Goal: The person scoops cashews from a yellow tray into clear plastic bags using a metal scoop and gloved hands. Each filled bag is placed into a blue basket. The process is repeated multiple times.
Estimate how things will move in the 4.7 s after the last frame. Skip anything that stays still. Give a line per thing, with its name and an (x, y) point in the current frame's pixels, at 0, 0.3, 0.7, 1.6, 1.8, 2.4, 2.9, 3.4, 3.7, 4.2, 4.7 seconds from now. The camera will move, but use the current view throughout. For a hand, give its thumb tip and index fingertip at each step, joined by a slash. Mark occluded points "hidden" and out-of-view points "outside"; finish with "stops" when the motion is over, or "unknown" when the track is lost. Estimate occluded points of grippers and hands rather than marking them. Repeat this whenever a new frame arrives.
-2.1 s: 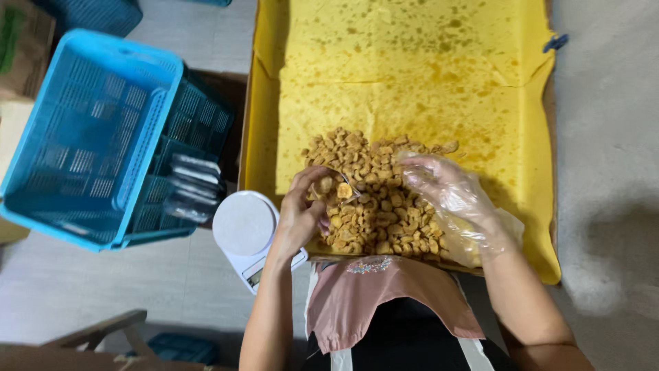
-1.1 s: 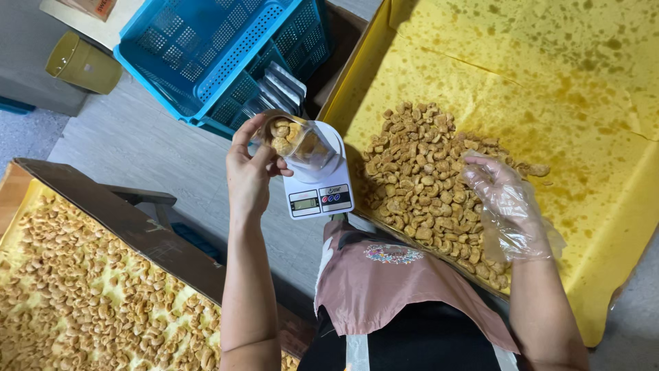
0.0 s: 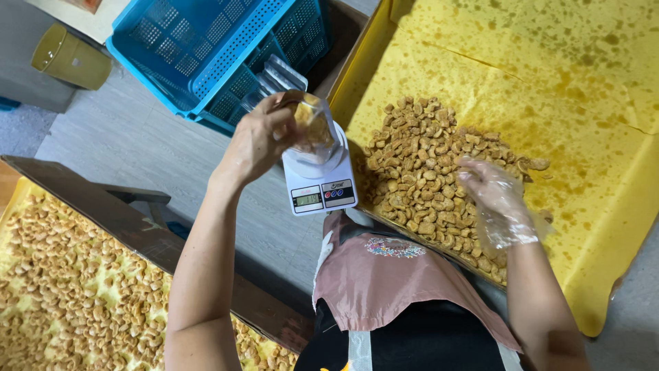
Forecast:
clear plastic pouch: (312, 129) (359, 88) (445, 65) (522, 131) (524, 145) (473, 221) (478, 217) (455, 214) (458, 217) (422, 222) (194, 60)
left hand: (300, 135)/(293, 128) (326, 55)/(314, 60) (429, 10)/(414, 21) (505, 140)/(521, 89) (538, 117)/(531, 111) (468, 175)/(460, 170) (470, 157)/(466, 158) (500, 161)/(486, 154) (459, 161)/(445, 157) (407, 170)/(411, 137) (156, 83)/(166, 42)
right hand: (456, 177)/(454, 166) (434, 175)/(412, 150) (477, 129)/(454, 106) (525, 172)/(511, 141) (539, 199)/(520, 171) (486, 175)/(475, 161) (566, 192)/(514, 148) (500, 165)/(491, 163) (505, 161)/(494, 162) (446, 165)/(438, 162) (350, 44)/(336, 49)

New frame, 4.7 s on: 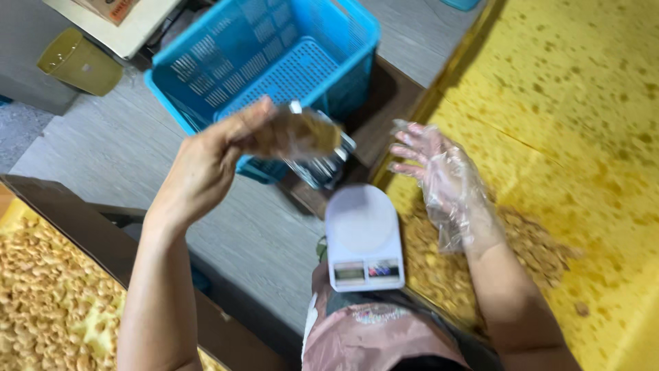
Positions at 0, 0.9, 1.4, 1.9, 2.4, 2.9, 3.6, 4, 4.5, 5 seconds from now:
clear plastic pouch: (297, 134) (346, 115) hidden hidden hidden hidden hidden hidden hidden hidden
clear plastic pouch: hidden hidden hidden hidden (301, 171) (308, 173) (466, 259) (514, 247) (494, 273) (494, 162)
left hand: (247, 143)/(270, 109) (378, 95)/(373, 78) (313, 132)/(319, 131) (287, 168)/(289, 167) (301, 168)/(305, 166) (310, 170)/(312, 168) (518, 277)/(495, 271) (526, 262)/(496, 267) (513, 283)/(499, 287) (449, 170)/(456, 150)
right hand: (432, 139)/(409, 133) (427, 160)/(421, 163) (418, 229)/(408, 218) (385, 245)/(385, 227) (384, 238)/(385, 221) (432, 214)/(434, 188) (538, 213)/(593, 215) (546, 226)/(602, 214) (496, 237)/(522, 203) (565, 248)/(566, 229)

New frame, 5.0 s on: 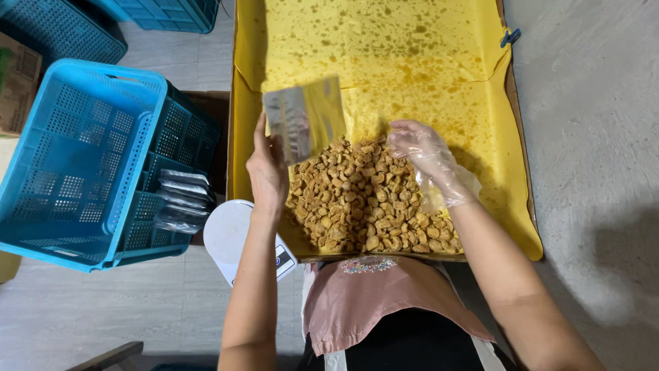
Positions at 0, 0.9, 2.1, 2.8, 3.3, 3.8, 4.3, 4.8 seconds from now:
clear plastic pouch: (305, 120) (337, 138) (331, 153) (333, 156) (345, 159) (350, 150) (241, 145) (223, 156)
left hand: (278, 151)/(274, 132) (344, 171)/(346, 157) (286, 163)/(265, 151) (296, 153)/(287, 147) (287, 159)/(294, 163) (330, 167)/(329, 159) (231, 173)/(238, 138) (209, 179)/(210, 144)
right hand: (390, 140)/(385, 125) (361, 167)/(366, 151) (372, 154)/(354, 146) (366, 170)/(362, 167) (395, 164)/(384, 158) (355, 161)/(346, 152) (289, 144)/(286, 128) (304, 188)/(305, 184)

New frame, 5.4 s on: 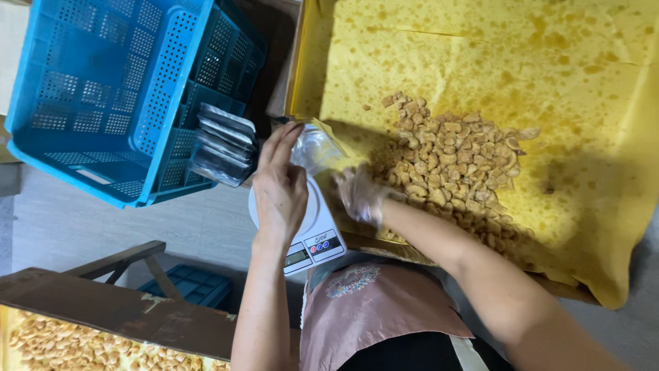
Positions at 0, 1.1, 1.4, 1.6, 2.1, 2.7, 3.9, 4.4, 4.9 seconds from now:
clear plastic pouch: (317, 147) (454, 190) (488, 196) (508, 204) (475, 181) (447, 193) (484, 208) (505, 214) (456, 200)
handful of cashews: hidden (562, 209) (560, 220) (550, 221) hidden hidden hidden hidden hidden
left hand: (292, 172)/(301, 125) (458, 214)/(467, 173) (496, 220)/(491, 168) (505, 222)/(514, 176) (455, 191)/(466, 153) (429, 206)/(435, 169) (483, 227)/(487, 174) (486, 225)/(499, 186) (440, 212)/(453, 171)
right hand: (351, 210)/(348, 192) (592, 209)/(584, 178) (616, 208)/(611, 182) (615, 192)/(602, 172) (628, 211)/(621, 204) (561, 230)/(570, 230) (520, 229)/(516, 205) (648, 261)/(636, 215) (445, 243)/(469, 213)

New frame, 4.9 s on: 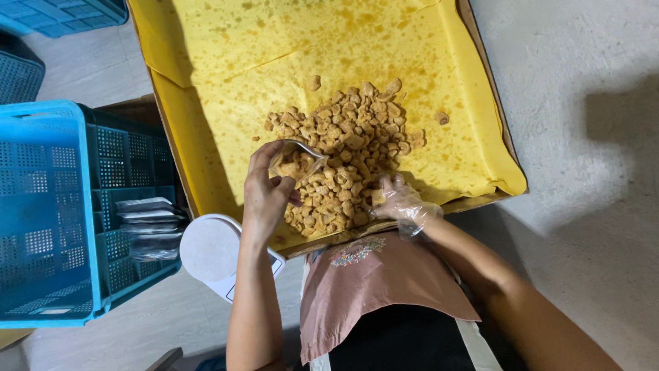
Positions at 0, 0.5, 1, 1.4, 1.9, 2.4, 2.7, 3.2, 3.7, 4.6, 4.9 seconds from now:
clear plastic pouch: (297, 165) (298, 168) (324, 159) (331, 150) (310, 146) (294, 151) (273, 161) (275, 162) (308, 153) (263, 171) (238, 185)
handful of cashews: hidden (384, 198) (380, 135) (330, 141) (303, 127) hidden hidden hidden hidden hidden hidden
left hand: (287, 181)/(280, 144) (289, 185)/(283, 149) (324, 179)/(311, 139) (338, 165)/(316, 125) (314, 151)/(300, 116) (282, 165)/(281, 131) (266, 180)/(256, 143) (264, 185)/(255, 145) (298, 176)/(294, 136) (247, 193)/(239, 158) (227, 207)/(217, 177)
right hand: (371, 209)/(381, 174) (376, 214)/(379, 190) (374, 151)/(370, 126) (343, 119)/(347, 85) (308, 95)/(317, 79) (365, 91)/(371, 76) (415, 130)/(411, 121) (394, 182)/(400, 163) (323, 168)/(303, 130) (332, 157)/(324, 137) (315, 166)/(308, 155)

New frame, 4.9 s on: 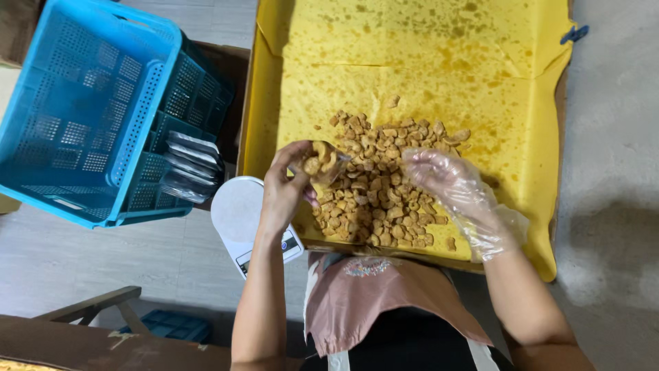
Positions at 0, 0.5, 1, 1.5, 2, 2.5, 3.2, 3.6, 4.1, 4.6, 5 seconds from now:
clear plastic pouch: (322, 165) (230, 196) (184, 224) (177, 224) (210, 189) (329, 76) (363, 107) (356, 126) (361, 128) stops
left hand: (306, 181)/(308, 150) (204, 223)/(198, 182) (157, 243)/(143, 214) (144, 252)/(108, 239) (202, 195)/(191, 197) (277, 46)/(271, 57) (345, 84)/(338, 75) (333, 106)/(331, 95) (359, 103)/(367, 93) (346, 110)/(358, 96) (351, 117)/(346, 100)
right hand: (410, 179)/(404, 166) (371, 179)/(362, 164) (352, 187)/(346, 175) (371, 173)/(366, 162) (373, 180)/(368, 170) (386, 137)/(358, 107) (401, 151)/(384, 119) (408, 143)/(387, 125) (398, 161)/(380, 141) (402, 160)/(387, 143) (401, 163)/(389, 141)

